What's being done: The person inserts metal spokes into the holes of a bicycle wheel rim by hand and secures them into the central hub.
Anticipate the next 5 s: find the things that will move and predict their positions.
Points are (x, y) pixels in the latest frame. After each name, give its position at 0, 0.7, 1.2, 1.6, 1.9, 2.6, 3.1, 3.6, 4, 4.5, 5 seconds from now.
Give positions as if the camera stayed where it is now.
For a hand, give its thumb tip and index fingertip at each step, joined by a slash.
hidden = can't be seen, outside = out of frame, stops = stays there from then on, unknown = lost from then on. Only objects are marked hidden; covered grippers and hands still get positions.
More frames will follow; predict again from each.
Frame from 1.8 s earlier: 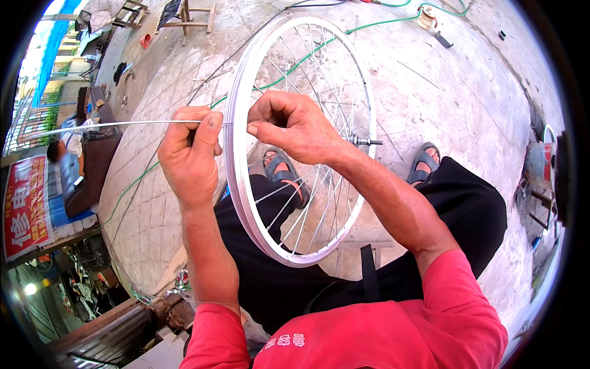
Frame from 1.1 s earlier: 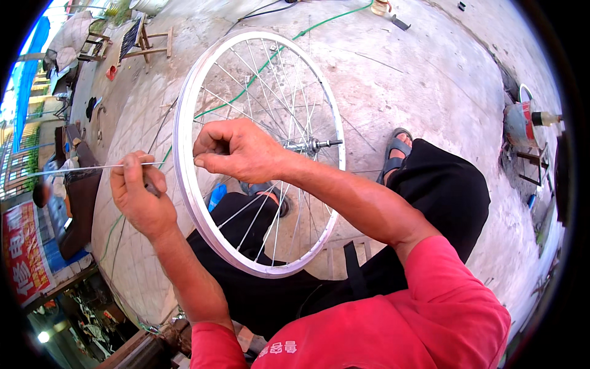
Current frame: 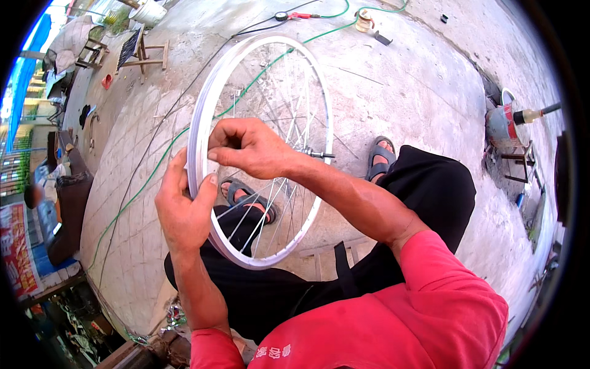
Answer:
silver spoked bicycle wheel: (265, 152) (289, 141) (297, 134) (287, 131) (281, 130) (281, 130) (285, 129) (287, 132) (287, 132) (283, 128) (280, 128)
left hand: (208, 179)/(186, 149) (239, 149)/(226, 142) (239, 161)/(231, 154) (241, 158)/(236, 155) (229, 143)/(235, 145) (231, 138)/(236, 141) (233, 150)/(233, 148) (232, 149)/(233, 148) (232, 149)/(232, 148) (225, 143)/(225, 146) (241, 142)/(236, 145)
right hand: (212, 159)/(215, 156) (236, 136)/(239, 134) (237, 149)/(240, 148) (240, 149)/(242, 148) (238, 148)/(241, 146) (241, 142)/(243, 140) (246, 139)/(248, 140) (246, 145)/(250, 144) stops

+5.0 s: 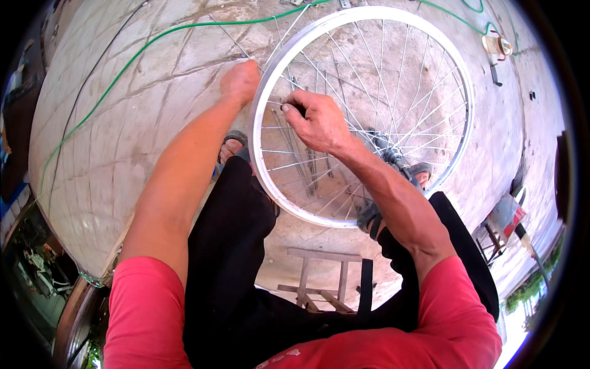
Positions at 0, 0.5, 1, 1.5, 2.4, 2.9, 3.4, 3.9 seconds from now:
thin metal spoke: (284, 36) (174, 90) (196, 95) (194, 96) (184, 84) (184, 93) (190, 86) (191, 85)
left hand: (266, 77)/(254, 76) (223, 95)/(219, 95) (245, 93)/(243, 92) (244, 95)/(243, 94) (246, 91)/(248, 93) (246, 94)/(248, 96) (249, 89)/(250, 95) (248, 90)/(249, 94)
right hand: (288, 109)/(288, 107) (288, 110)/(289, 105) (288, 109)/(291, 105) (284, 108)/(284, 100) (274, 101)/(280, 97) (274, 102)/(279, 97) (277, 103)/(281, 97) (282, 104)/(284, 98)

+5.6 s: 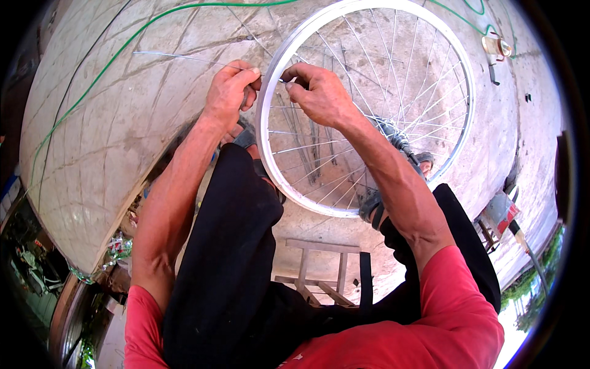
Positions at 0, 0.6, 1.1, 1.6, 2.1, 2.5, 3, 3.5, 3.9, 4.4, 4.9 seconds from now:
silver spoked bicycle wheel: (367, 110) (368, 111) (368, 112) (368, 110) (375, 114) (375, 114) (375, 114) (375, 114) (368, 99) (400, 105) (467, 148)
thin metal spoke: (199, 59) (201, 58) (200, 56) (184, 85) (207, 76) stops
small round spoke wrench: (244, 98) (244, 99) (241, 96) hidden hidden hidden outside hidden hidden hidden hidden
left hand: (254, 70)/(257, 75) (253, 69)/(256, 76) (251, 67)/(252, 72) (225, 89)/(227, 94) (232, 104)/(234, 111) (178, 113)/(182, 111) unknown
right hand: (292, 85)/(286, 79) (292, 86)/(288, 77) (300, 82)/(294, 80) (330, 92)/(323, 80) (396, 113)/(388, 100) (471, 241)/(470, 215) (396, 347)/(399, 327) (421, 231)/(418, 215) (417, 181)/(410, 180) (459, 180)/(458, 176) (488, 268)/(495, 257)

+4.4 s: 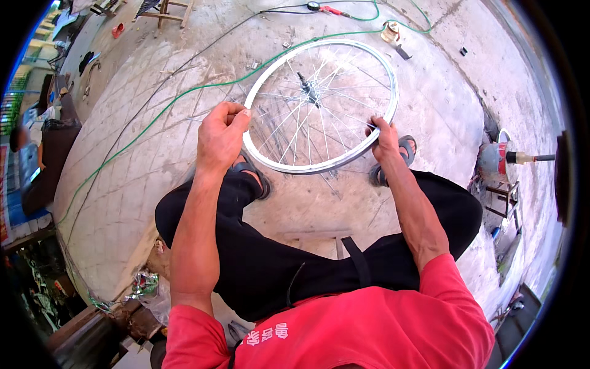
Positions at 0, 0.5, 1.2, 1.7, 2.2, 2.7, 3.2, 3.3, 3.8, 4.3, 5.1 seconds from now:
silver spoked bicycle wheel: (319, 103) (323, 81) (306, 87) (304, 86) (302, 88) (310, 94) (323, 100) (328, 101) (327, 101) (324, 99) (319, 100)
left hand: (246, 112)/(245, 114) (247, 113)/(244, 114) (321, 129)/(312, 148) (316, 117)/(321, 131) (317, 119)/(322, 136) (321, 136)/(321, 146) (338, 171)/(339, 173) (338, 171)/(340, 174) (352, 175)/(346, 181) stops
right hand: (373, 117)/(377, 118) (370, 106)/(372, 99) (340, 111)/(341, 106) (331, 111)/(332, 106) (333, 115)/(333, 110) (345, 116)/(343, 111) (361, 123)/(361, 118) (366, 125)/(366, 118) (362, 126)/(358, 121) (359, 129)/(354, 122) (354, 129)/(349, 121)

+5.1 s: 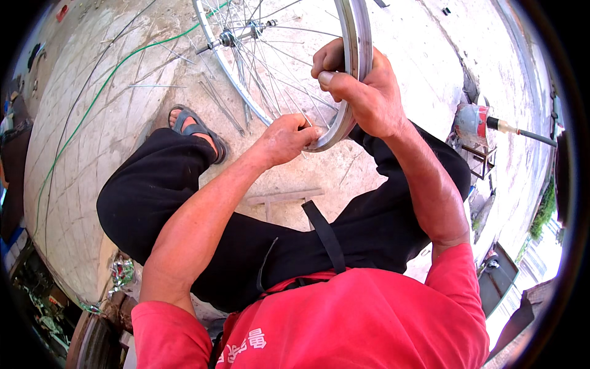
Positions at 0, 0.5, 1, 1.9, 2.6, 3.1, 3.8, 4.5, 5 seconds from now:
silver spoked bicycle wheel: (277, 43) (282, 52) (282, 49) (272, 44) (280, 48) (295, 57) stops
left hand: (319, 131)/(310, 138) (288, 127)/(284, 131) (290, 135)/(287, 139) (317, 141)/(317, 145) (306, 136)/(305, 137) (295, 135)/(295, 130) (291, 135)/(297, 129) (296, 137)/(296, 130) (297, 139)/(297, 129)
right hand: (326, 79)/(319, 69) (325, 64)/(323, 57) (324, 61)/(319, 57) (330, 29)/(323, 26) (335, 15)/(328, 22) (340, 13)/(334, 24) (335, 15)/(331, 28) stops

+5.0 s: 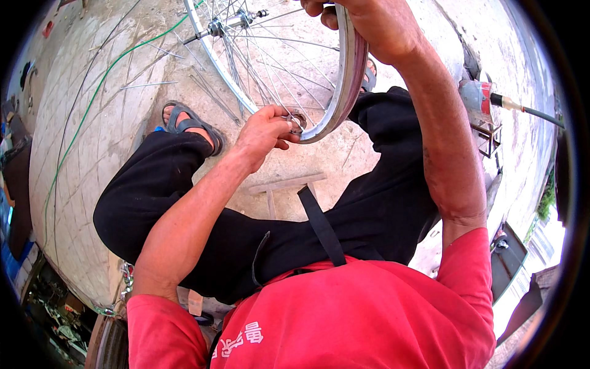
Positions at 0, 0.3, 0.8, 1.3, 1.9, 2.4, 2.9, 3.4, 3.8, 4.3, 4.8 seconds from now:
silver spoked bicycle wheel: (267, 34) (267, 34) (266, 36) (260, 36) (261, 36) (253, 39) (254, 38) (250, 39) (248, 42) (246, 48) (241, 47)
small round spoke wrench: (295, 123) (286, 122) (291, 126) (296, 121) (298, 122) (298, 126) (296, 130) (298, 125) (297, 128) (321, 128) (317, 128)
left hand: (290, 124)/(290, 114) (283, 122)/(285, 114) (283, 119)/(293, 115) (290, 118)/(299, 111) (293, 126)/(298, 112) (299, 118)/(290, 125) (300, 123)/(295, 129) (296, 118)/(301, 123) (301, 116)/(294, 125) (322, 118)/(320, 128) (314, 111)/(316, 125)
right hand: outside outside outside/(302, 4) outside/(295, 2) outside/(290, 1) (280, 9)/(283, 12) (276, 16)/(281, 15) (277, 16)/(280, 13) (276, 22)/(278, 16) (291, 43)/outside (314, 28)/outside

